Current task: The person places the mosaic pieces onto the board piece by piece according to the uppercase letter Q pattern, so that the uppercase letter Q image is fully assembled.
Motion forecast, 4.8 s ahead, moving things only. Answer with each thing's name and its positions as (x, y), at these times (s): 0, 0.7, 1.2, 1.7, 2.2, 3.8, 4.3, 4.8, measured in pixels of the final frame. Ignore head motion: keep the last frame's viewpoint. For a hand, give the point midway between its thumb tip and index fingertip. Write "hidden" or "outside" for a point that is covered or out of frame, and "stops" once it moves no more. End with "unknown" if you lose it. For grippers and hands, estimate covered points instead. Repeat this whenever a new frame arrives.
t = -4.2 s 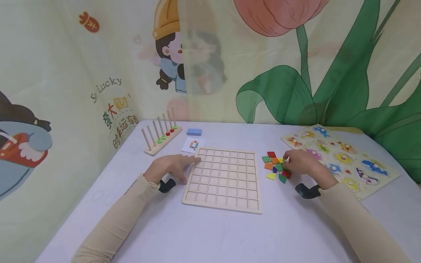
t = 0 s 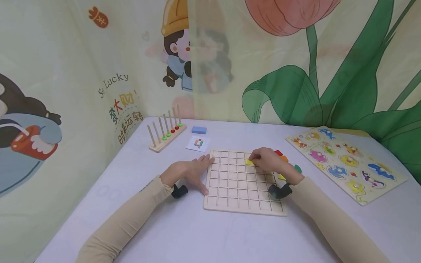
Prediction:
orange square mosaic piece: hidden hidden hidden (284, 159) (285, 159) (249, 167) stops
right hand: (250, 162) (262, 157) (279, 158) (282, 161) (283, 160) (251, 169) stops

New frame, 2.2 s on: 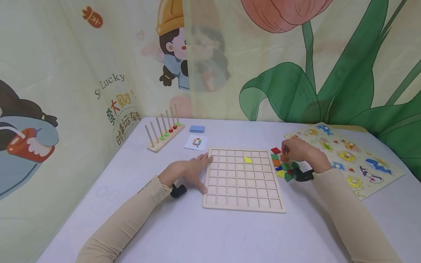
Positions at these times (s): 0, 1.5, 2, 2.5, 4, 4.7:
orange square mosaic piece: (284, 156) (248, 165) stops
right hand: (281, 157) (249, 167) (248, 167) (248, 167) (264, 160) (275, 164)

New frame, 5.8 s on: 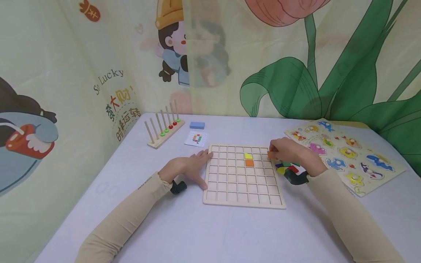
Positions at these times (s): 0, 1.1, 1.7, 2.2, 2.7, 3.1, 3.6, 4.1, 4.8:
orange square mosaic piece: (271, 155) (255, 163) (250, 168) stops
right hand: (269, 156) (255, 164) (250, 170) (251, 171) (250, 171) (250, 172) (252, 170) (274, 162) (294, 164)

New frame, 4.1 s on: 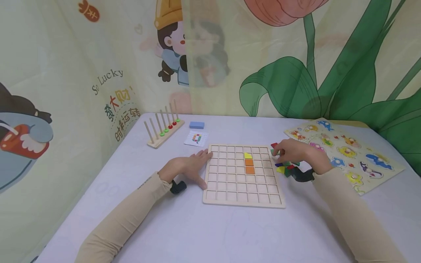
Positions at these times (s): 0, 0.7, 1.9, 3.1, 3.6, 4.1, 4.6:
green quarter-circle mosaic piece: hidden (294, 161) (291, 162) (287, 163) (285, 163) (278, 160) (262, 172)
right hand: (274, 161) (293, 163) (288, 164) (287, 167) (285, 165) (278, 164) (260, 174)

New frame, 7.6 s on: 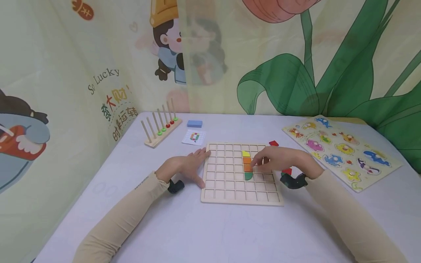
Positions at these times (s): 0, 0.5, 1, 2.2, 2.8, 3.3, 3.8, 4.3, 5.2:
red square mosaic piece: (287, 171) (287, 171) (286, 168) (285, 158) (267, 151) (251, 162) (240, 173) stops
right hand: (255, 169) (284, 158) (287, 164) (285, 161) (266, 154) (250, 165) (240, 177) (238, 179) (239, 181)

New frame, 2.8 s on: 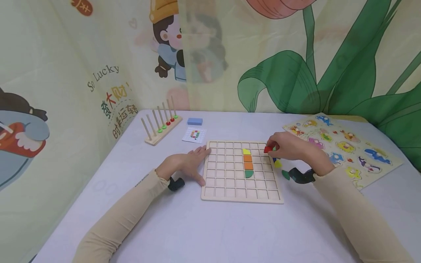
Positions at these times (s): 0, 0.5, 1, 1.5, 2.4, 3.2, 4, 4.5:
red square mosaic piece: (268, 149) (251, 160) (240, 171) stops
green quarter-circle mosaic piece: (286, 175) (286, 175) (286, 175) (286, 175) (286, 175) (286, 175) (287, 176) (285, 162)
right hand: (267, 153) (250, 164) (241, 175) (238, 177) (240, 179) (250, 174) (283, 172) (284, 167)

